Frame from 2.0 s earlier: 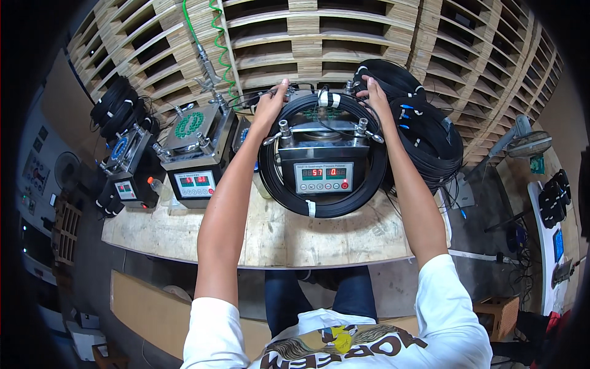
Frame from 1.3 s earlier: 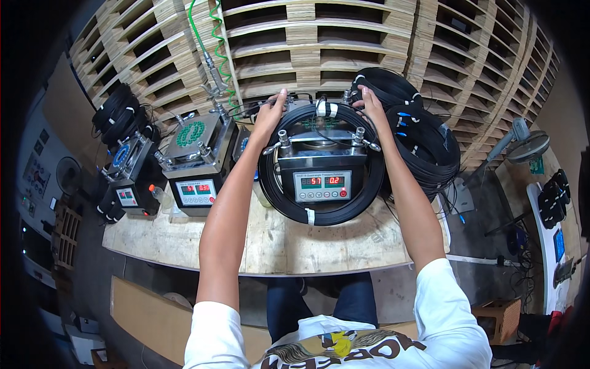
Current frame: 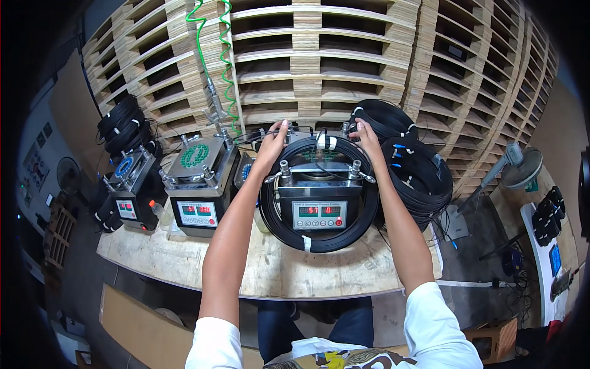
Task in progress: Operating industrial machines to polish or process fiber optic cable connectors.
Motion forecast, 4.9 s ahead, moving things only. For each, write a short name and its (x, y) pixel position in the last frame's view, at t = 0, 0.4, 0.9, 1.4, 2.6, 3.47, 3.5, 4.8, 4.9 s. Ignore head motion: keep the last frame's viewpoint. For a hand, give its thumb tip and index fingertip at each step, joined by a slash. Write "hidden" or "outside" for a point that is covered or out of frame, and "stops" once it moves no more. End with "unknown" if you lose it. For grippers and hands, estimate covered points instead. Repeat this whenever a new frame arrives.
left hand: (286, 120)/(281, 123) (285, 122)/(285, 128) (286, 122)/(284, 127) (287, 122)/(283, 125) (288, 123)/(280, 125) (291, 125)/(279, 123) (290, 125)/(278, 123) (271, 118)/(286, 128) (273, 119)/(286, 129)
right hand: (359, 122)/(354, 119) (357, 123)/(353, 120) (357, 124)/(353, 120) (365, 121)/(358, 117) (361, 123)/(354, 120) (368, 120)/(359, 118) stops

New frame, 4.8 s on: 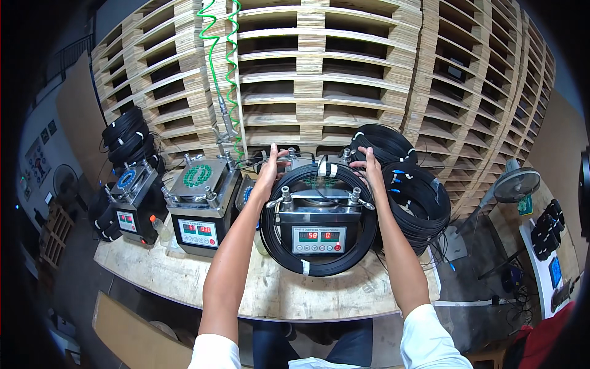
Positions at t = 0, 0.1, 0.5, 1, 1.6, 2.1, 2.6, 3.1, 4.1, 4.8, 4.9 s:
left hand: (273, 143)/(287, 153) (274, 144)/(287, 154) (277, 146)/(287, 155) (271, 146)/(281, 154) (278, 147)/(284, 155) (279, 160)/(276, 154) (287, 143)/(289, 152) (288, 145)/(302, 154) (293, 207)/(285, 204) (303, 202)/(285, 182) (301, 199)/(278, 174)
right hand: (370, 147)/(358, 149) (369, 148)/(357, 151) (350, 144)/(354, 156) (342, 147)/(345, 155) (334, 146)/(339, 139) (355, 159)/(352, 147) (369, 171)/(363, 167) (367, 172)/(362, 168) (370, 169)/(363, 168) (374, 188)/(374, 195) (368, 196)/(371, 201)

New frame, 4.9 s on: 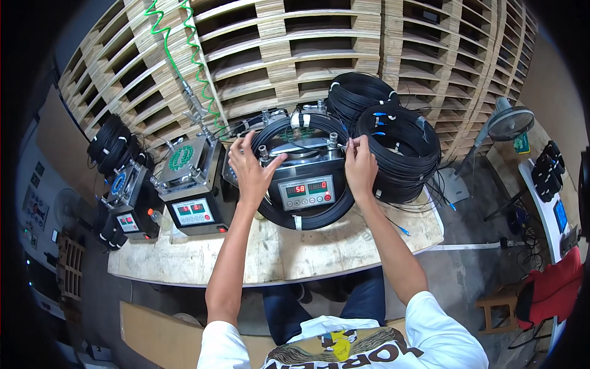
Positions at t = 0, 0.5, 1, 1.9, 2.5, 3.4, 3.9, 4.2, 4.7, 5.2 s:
left hand: (282, 154)/(255, 135) (280, 158)/(257, 133) (281, 159)/(258, 136) (273, 159)/(257, 138) (273, 109)/(272, 105) (291, 115)/(288, 113) (263, 121)/(261, 119) (260, 176)/(259, 174) (236, 204)/(250, 202) (270, 199)/(268, 202)
right hand: (351, 140)/(355, 145) (341, 152)/(350, 153) (315, 159)/(320, 157) (307, 117)/(307, 113) (300, 105)/(298, 102) (320, 115)/(312, 112) (339, 118)/(325, 113) (360, 147)/(349, 148) (348, 174)/(366, 161) (347, 172)/(359, 160)

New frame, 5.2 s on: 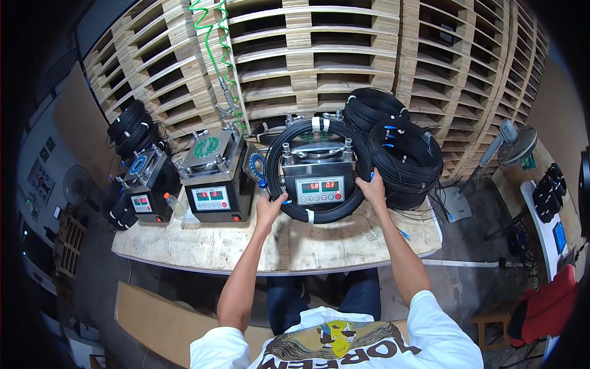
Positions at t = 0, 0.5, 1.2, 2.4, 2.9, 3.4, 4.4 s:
coiled black fiber cable with white tape: (319, 170) (322, 176) (323, 261) stops
square metal polishing fixture plate with green holders: (316, 138) (316, 138) (316, 138) (316, 138) (318, 136) (308, 112) (289, 115)
left hand: (287, 194)/(284, 197) (286, 205)/(283, 204) (286, 253)/(281, 239) (259, 230)/(271, 227) (303, 138)/(300, 134) (296, 133)/(293, 120) (285, 134)/(280, 146)
right hand: (358, 177)/(370, 168) (368, 189)/(380, 174) (362, 252)/(368, 232) (421, 234)/(416, 237) (333, 123)/(342, 134) (334, 94)/(340, 102) (291, 85)/(303, 93)

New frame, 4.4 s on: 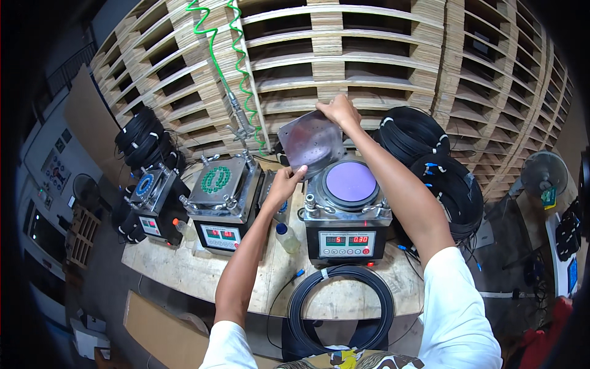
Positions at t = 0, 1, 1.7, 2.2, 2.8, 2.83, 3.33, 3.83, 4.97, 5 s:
metal spray gun with green hose: (239, 122) (251, 121) (382, 170) (394, 161) (339, 173) (339, 170) (360, 149) (365, 146) (418, 166) (417, 168)
left hand: (306, 169)/(299, 181) (253, 90)/(258, 84) (305, 168)/(302, 162) (305, 171)/(305, 166) (308, 174)/(298, 155) (308, 174)/(299, 155) (305, 167)/(302, 158) (297, 166)/(283, 151) (345, 195)/(355, 186) (345, 190)/(356, 179)
right hand: (315, 104)/(329, 114) (272, 116)/(281, 111) (370, 177)/(358, 167) (376, 176)/(370, 164) (324, 178)/(319, 169) (323, 178)/(319, 170) (346, 141)/(343, 133) (354, 151)/(351, 137) (402, 173)/(402, 152) (400, 174)/(400, 154)

